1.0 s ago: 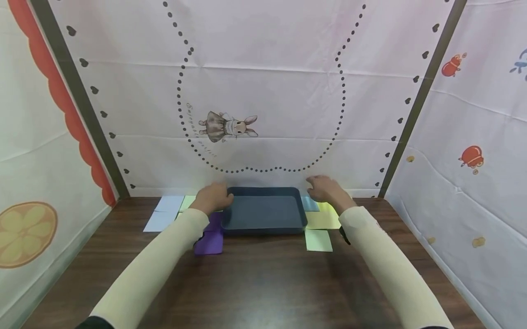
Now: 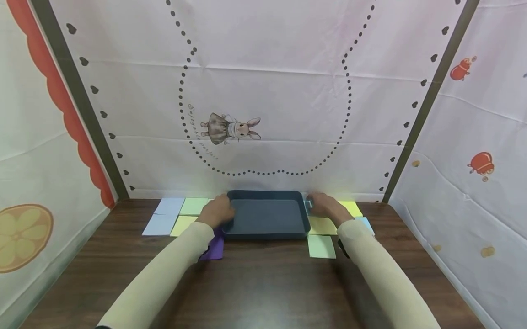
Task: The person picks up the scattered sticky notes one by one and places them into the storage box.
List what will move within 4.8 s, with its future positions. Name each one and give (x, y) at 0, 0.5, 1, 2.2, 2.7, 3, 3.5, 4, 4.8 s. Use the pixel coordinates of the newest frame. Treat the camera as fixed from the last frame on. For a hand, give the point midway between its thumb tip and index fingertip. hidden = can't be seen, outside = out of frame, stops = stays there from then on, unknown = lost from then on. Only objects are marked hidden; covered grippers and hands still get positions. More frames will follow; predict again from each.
blue sticky note: (309, 206) (309, 206) (309, 207) (319, 202) (316, 193) (308, 193) (294, 198) (282, 204) (260, 215)
right hand: (298, 205) (297, 207) (297, 206) (306, 191) (303, 181) (295, 182) (281, 186) (270, 193) (249, 205)

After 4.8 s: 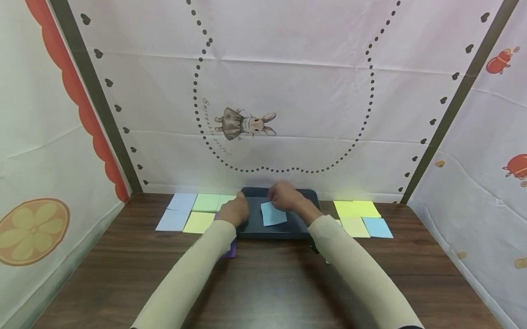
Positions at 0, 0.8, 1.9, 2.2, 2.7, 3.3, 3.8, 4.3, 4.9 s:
blue sticky note: (273, 214) (259, 221) (262, 222) (256, 224) stops
right hand: (262, 203) (247, 210) (251, 211) (246, 213) (242, 216) (242, 217) (241, 217) (254, 209) (271, 198)

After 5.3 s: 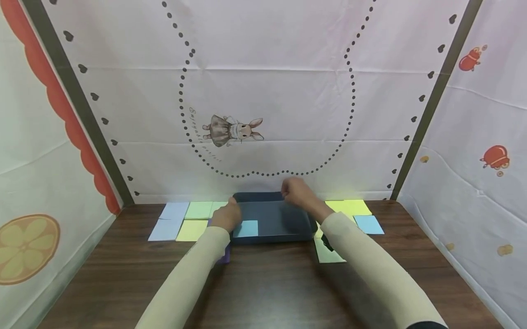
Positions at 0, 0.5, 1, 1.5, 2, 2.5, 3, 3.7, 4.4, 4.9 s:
right hand: (275, 194) (288, 192) (298, 193) (305, 202) (307, 213) (307, 221) (307, 222) (308, 222) (310, 218) (313, 216)

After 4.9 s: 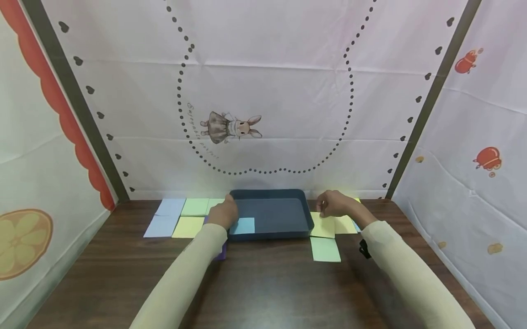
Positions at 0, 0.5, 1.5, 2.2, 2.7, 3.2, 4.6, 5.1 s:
pale yellow sticky note: (323, 225) (327, 220) (327, 214) (310, 211) (298, 212) (286, 214) (271, 222) (269, 223)
right hand: (310, 214) (315, 210) (313, 203) (298, 200) (286, 202) (275, 204) (260, 212) (258, 215)

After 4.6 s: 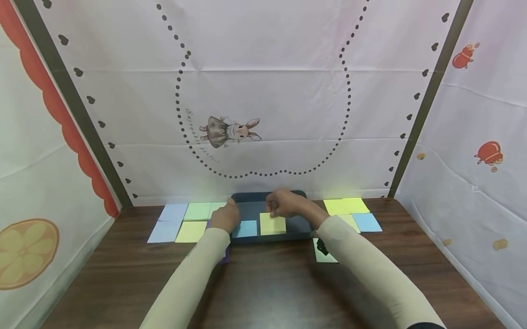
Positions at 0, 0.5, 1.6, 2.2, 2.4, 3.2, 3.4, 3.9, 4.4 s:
right hand: (261, 215) (259, 217) (258, 221) (258, 220) (257, 219) (266, 205) (273, 201) (284, 196) (295, 196)

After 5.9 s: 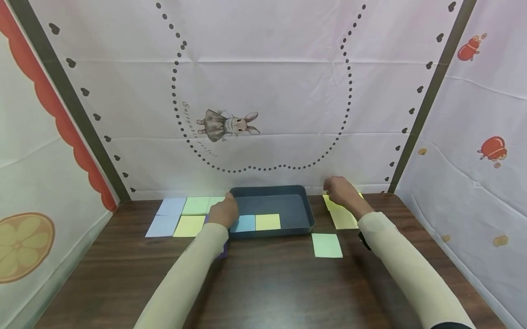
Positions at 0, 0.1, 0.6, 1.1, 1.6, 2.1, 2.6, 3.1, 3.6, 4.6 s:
bright yellow sticky note: (332, 203) (332, 203) (332, 203) (332, 203) (332, 202) (332, 202) (332, 202) (332, 201) (331, 198) (314, 191)
right hand: (317, 192) (318, 193) (321, 193) (322, 195) (321, 197) (321, 197) (321, 196) (324, 193) (328, 190) (309, 181)

